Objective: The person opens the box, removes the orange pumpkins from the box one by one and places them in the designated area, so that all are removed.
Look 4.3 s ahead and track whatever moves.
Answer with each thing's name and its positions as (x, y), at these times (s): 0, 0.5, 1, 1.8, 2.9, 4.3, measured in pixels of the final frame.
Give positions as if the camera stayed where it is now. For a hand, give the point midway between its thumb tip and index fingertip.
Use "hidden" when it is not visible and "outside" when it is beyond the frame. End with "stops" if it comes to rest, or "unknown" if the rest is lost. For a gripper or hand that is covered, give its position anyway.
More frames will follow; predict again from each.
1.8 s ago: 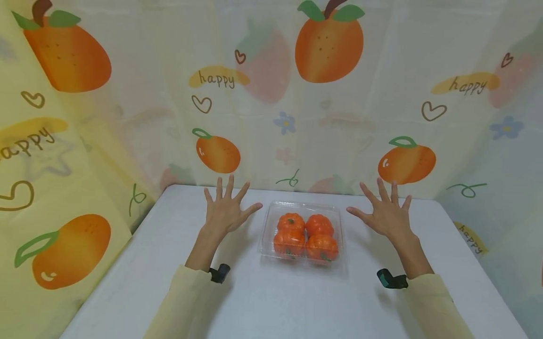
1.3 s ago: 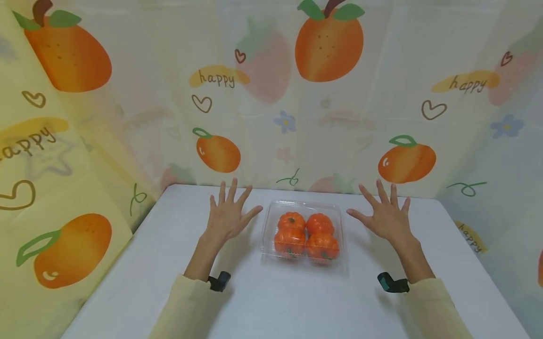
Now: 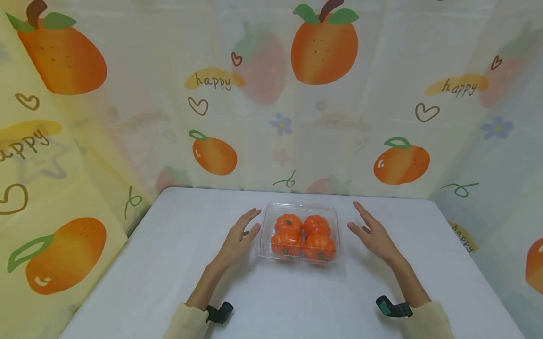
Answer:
clear plastic clamshell box: (300, 234) (299, 233) (293, 230) (291, 227) stops
left hand: (255, 218) (263, 234) (260, 235) (258, 233) (253, 232) (254, 230)
right hand: (345, 213) (335, 233) (327, 235) (324, 242) stops

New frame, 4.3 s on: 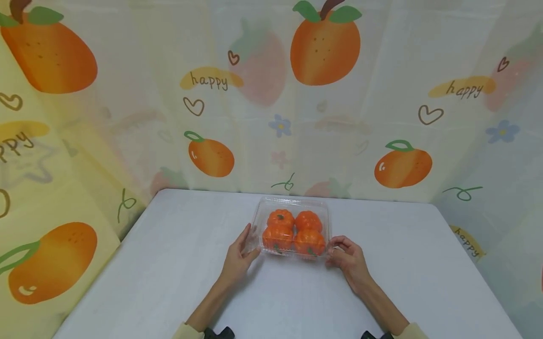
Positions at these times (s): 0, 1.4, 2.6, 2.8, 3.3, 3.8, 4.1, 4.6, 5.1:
clear plastic clamshell box: (290, 228) (290, 226) (293, 226) (293, 226) (292, 227) (291, 234) (290, 237) stops
right hand: (324, 245) (321, 240) (324, 238) (325, 236) (327, 236) (328, 244) (328, 249) (329, 245) (330, 227)

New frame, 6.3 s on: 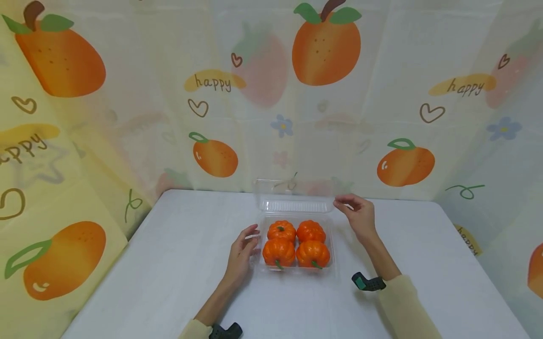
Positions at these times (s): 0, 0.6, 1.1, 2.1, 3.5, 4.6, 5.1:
right hand: (330, 201) (329, 195) (328, 190) (325, 186) (338, 205) (316, 243) (308, 251)

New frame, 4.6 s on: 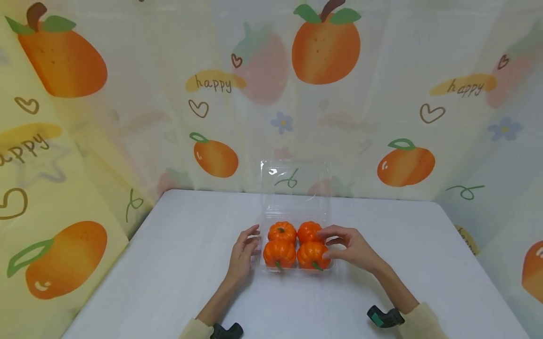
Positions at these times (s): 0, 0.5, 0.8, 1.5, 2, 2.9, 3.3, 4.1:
small orange pumpkin: (314, 256) (313, 256) (314, 255) (318, 256) (317, 253) (319, 242) (323, 235) (337, 221)
right hand: (316, 243) (308, 251) (307, 250) (312, 253) (314, 246) (320, 235) (326, 230) (341, 218)

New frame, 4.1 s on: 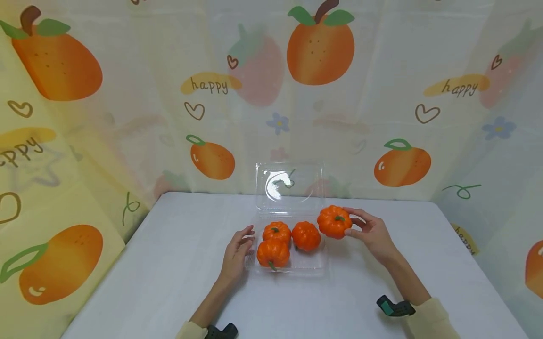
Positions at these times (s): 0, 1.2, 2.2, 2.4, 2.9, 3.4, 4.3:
small orange pumpkin: (334, 222) (350, 219) stops
right hand: (338, 219) (355, 219) (356, 219) (356, 219) (356, 217) (362, 210) (344, 212)

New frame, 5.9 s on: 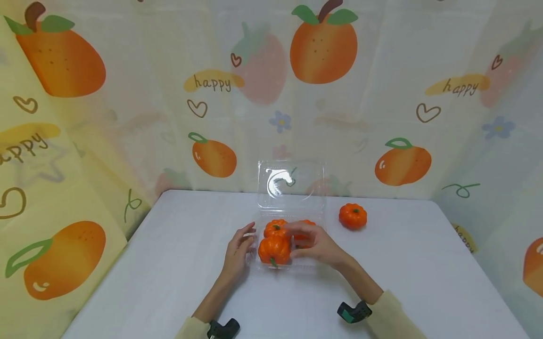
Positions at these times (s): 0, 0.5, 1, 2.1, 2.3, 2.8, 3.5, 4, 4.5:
small orange pumpkin: (274, 250) (273, 251) (274, 251) (278, 245) (278, 245) (286, 235) (301, 226) (320, 213) (337, 204)
right hand: (282, 240) (273, 246) (273, 248) (276, 240) (277, 240) (289, 230) (304, 221) (324, 210) (342, 202)

